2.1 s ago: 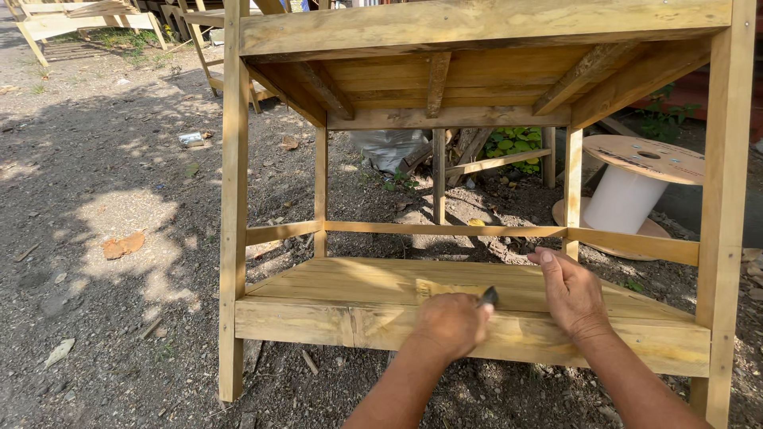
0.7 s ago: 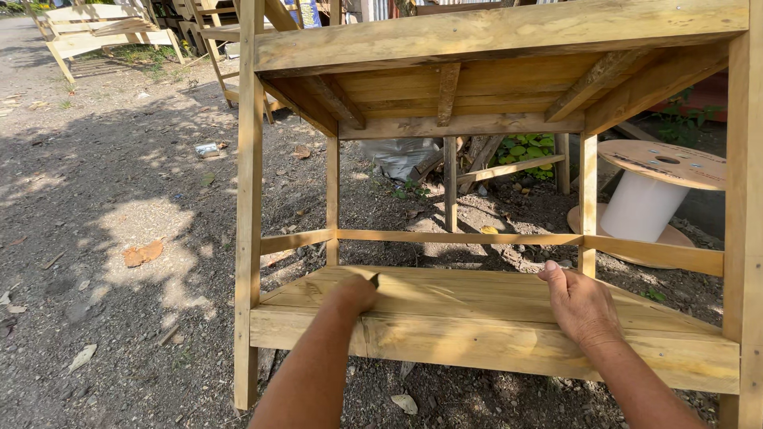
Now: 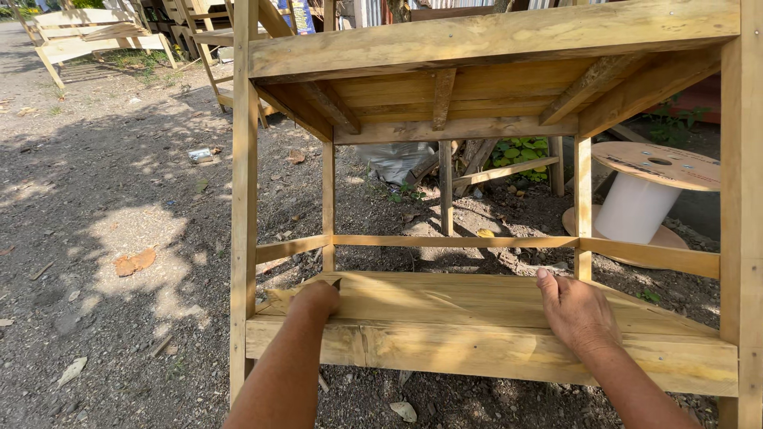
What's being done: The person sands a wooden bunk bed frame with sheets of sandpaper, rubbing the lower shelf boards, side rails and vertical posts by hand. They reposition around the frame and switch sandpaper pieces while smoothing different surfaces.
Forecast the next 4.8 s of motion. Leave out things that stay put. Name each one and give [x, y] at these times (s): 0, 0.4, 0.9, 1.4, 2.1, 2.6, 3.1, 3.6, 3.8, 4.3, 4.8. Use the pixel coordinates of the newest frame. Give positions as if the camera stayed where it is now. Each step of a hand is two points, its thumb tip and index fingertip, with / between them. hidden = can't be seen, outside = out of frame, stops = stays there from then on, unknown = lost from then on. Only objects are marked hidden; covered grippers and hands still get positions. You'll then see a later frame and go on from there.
tan sandpaper sheet with dark grit: [324, 286] [459, 298] [366, 295] [361, 288] [441, 297] [634, 286] [651, 286] [656, 277] [666, 289] [674, 203] [672, 147]
left hand: [352, 283]/[337, 298] [477, 309]/[465, 316] [398, 298]/[390, 301] [388, 296]/[379, 300] [481, 309]/[473, 317] [643, 272]/[639, 290] [672, 281]/[680, 297] [674, 279]/[673, 295] [676, 281]/[678, 298] [709, 201]/[686, 189] [687, 155]/[695, 177]
right hand: [540, 270]/[551, 305] [545, 269]/[553, 295] [543, 268]/[543, 290] [548, 269]/[544, 288] [616, 280]/[613, 262] [737, 281]/[733, 257] [708, 288]/[722, 265] [712, 284]/[722, 261] [711, 283]/[724, 261] [712, 292]/[704, 281] [714, 298]/[709, 286]

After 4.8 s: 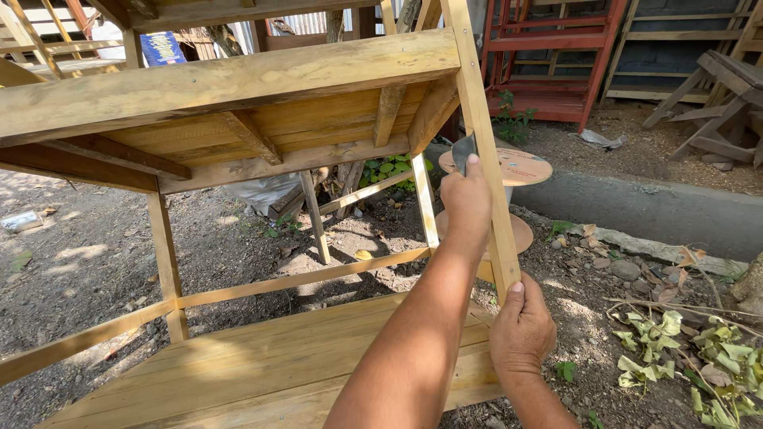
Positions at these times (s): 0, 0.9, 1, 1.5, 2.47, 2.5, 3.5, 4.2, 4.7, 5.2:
tan sandpaper sheet with dark grit: [465, 158] [477, 184] [469, 148] [473, 148] [467, 139] [465, 129] [479, 146] [501, 235] [525, 289] [539, 339]
left hand: [475, 164]/[489, 181] [487, 178]/[493, 185] [480, 154]/[490, 169] [485, 154]/[488, 156] [478, 147]/[489, 160] [477, 139]/[488, 153] [491, 162]/[477, 145] [521, 291]/[530, 247] [517, 325]/[549, 298] [526, 389]/[553, 365]
right hand: [518, 284]/[517, 273] [516, 286]/[518, 274] [521, 286]/[519, 274] [522, 287]/[523, 276] [522, 289]/[522, 277] [522, 289]/[523, 276] [524, 288]/[525, 276] [546, 288]/[546, 268] [626, 312]/[618, 293] [633, 306]/[623, 285]

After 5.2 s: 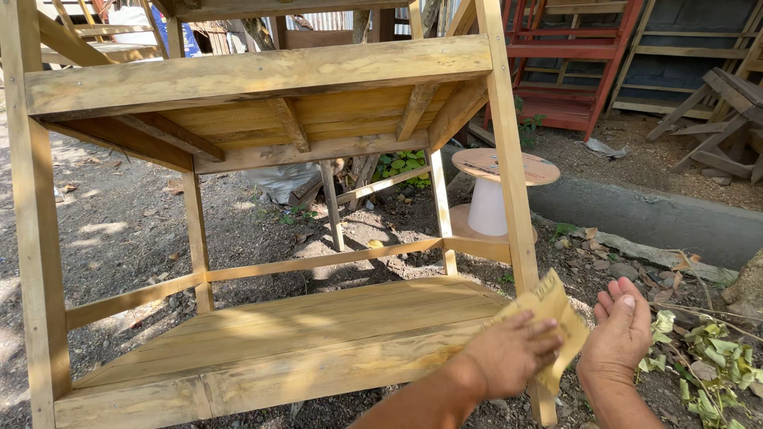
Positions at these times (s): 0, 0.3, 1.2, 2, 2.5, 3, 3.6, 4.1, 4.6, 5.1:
tan sandpaper sheet with dark grit: [542, 325] [533, 252] [536, 274] [524, 159] [505, 85] [173, 79] [218, 52] [52, 104] [147, 79] [182, 70]
unpainted wooden shelf frame: [291, 119] [291, 119] [291, 119] [291, 119] [291, 119] [291, 119] [310, 112] [320, 107] [316, 107] [311, 113]
left hand: [529, 370]/[554, 349] [535, 300]/[553, 277] [536, 311]/[556, 294] [529, 189]/[538, 172] [493, 126]/[506, 93] [230, 114]/[212, 87] [249, 81]/[239, 61] [130, 108]/[123, 92] [192, 103]/[184, 84] [219, 112]/[212, 86]
right hand: [631, 297]/[622, 279] [628, 293]/[620, 274] [583, 225]/[574, 197] [588, 142]/[579, 119] [547, 143]/[539, 120] [475, 129]/[469, 110] [336, 129]/[333, 66] [323, 128]/[322, 78] [323, 131]/[324, 78] [321, 140]/[321, 87]

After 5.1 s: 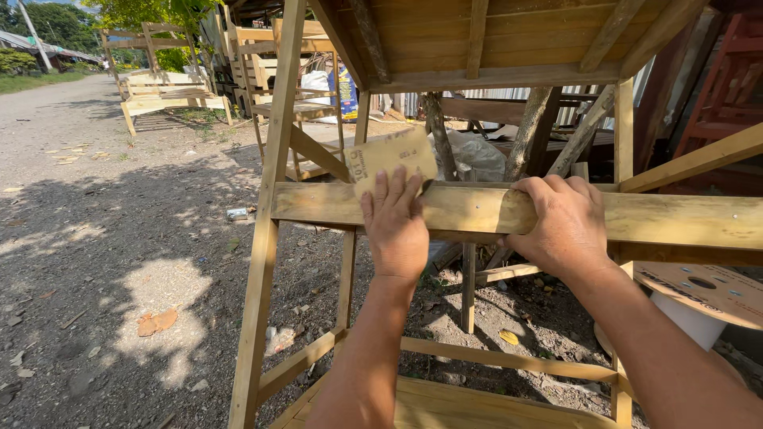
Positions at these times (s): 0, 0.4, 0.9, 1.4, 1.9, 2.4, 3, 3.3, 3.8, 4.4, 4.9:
tan sandpaper sheet with dark grit: [391, 163] [362, 169] [98, 219] [219, 302] [189, 336] [155, 295] [168, 356] [188, 370] [239, 333] [394, 358] [426, 372]
unpainted wooden shelf frame: [501, 214] [505, 233] [505, 252] [496, 256] [491, 270] [480, 293] [498, 333] [511, 345] stops
left hand: [411, 201]/[411, 177] [383, 200]/[379, 180] [179, 245]/[166, 218] [251, 319]/[232, 295] [238, 354]/[217, 328] [208, 328]/[193, 294] [222, 374]/[215, 353] [251, 389]/[239, 382] [304, 345]/[289, 335] [400, 411]/[399, 383] [354, 343]/[338, 328]
right hand: [505, 243]/[518, 192] [510, 268]/[525, 213] [406, 293]/[432, 224] [395, 275]/[432, 239] [361, 329]/[393, 275] [318, 410]/[345, 329] outside outside outside outside/[408, 327] [442, 418]/[427, 360]

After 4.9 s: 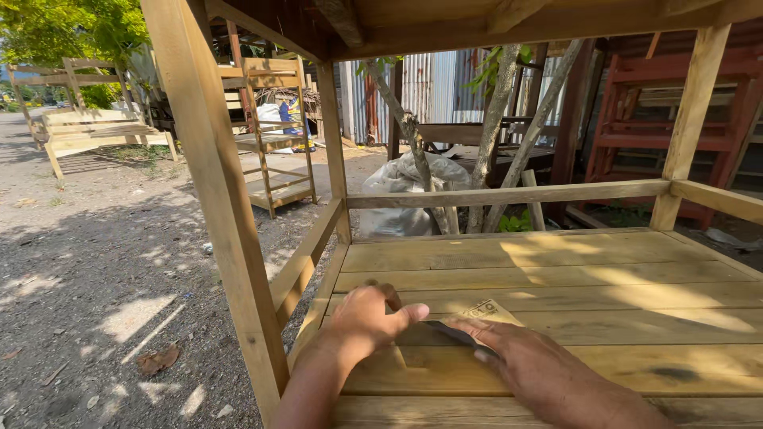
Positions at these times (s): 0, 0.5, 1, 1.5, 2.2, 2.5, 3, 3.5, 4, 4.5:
tan sandpaper sheet with dark grit: [475, 324] [524, 278] [585, 273] [526, 258] [445, 260] [451, 266] [457, 265] [446, 256] stops
left hand: [422, 311]/[397, 309] [412, 321]/[398, 289] [412, 316]/[398, 287] [410, 323]/[401, 293] [410, 318]/[401, 294] [412, 314]/[402, 291] [386, 281]/[380, 271] [387, 278]/[384, 271] [388, 276]/[383, 270] [385, 270]/[382, 272]
right hand: [494, 350]/[471, 318] [493, 281]/[506, 281] [532, 269]/[551, 284] [488, 262]/[504, 270] [417, 267]/[421, 264] [426, 276]/[427, 265] [432, 277]/[426, 273] [425, 267]/[424, 258] [420, 265]/[419, 259] [417, 267]/[415, 263]

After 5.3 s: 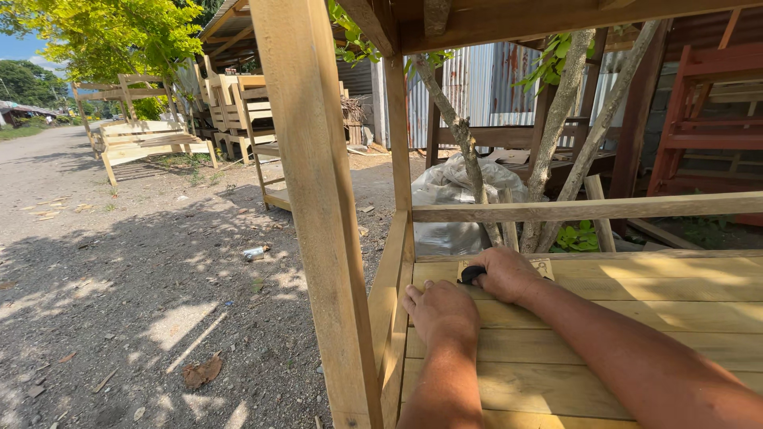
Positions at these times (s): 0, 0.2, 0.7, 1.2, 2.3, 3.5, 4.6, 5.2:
tan sandpaper sheet with dark grit: [504, 272] [503, 273] [506, 272] [505, 270] [486, 272] [510, 284] [525, 274] [512, 271]
right hand: [476, 281]/[468, 275] [473, 282]/[467, 275] [479, 281]/[471, 274] [474, 280]/[466, 272] [461, 283]/[456, 278] [498, 292]/[493, 286] [500, 283]/[494, 278] [485, 279]/[478, 275]

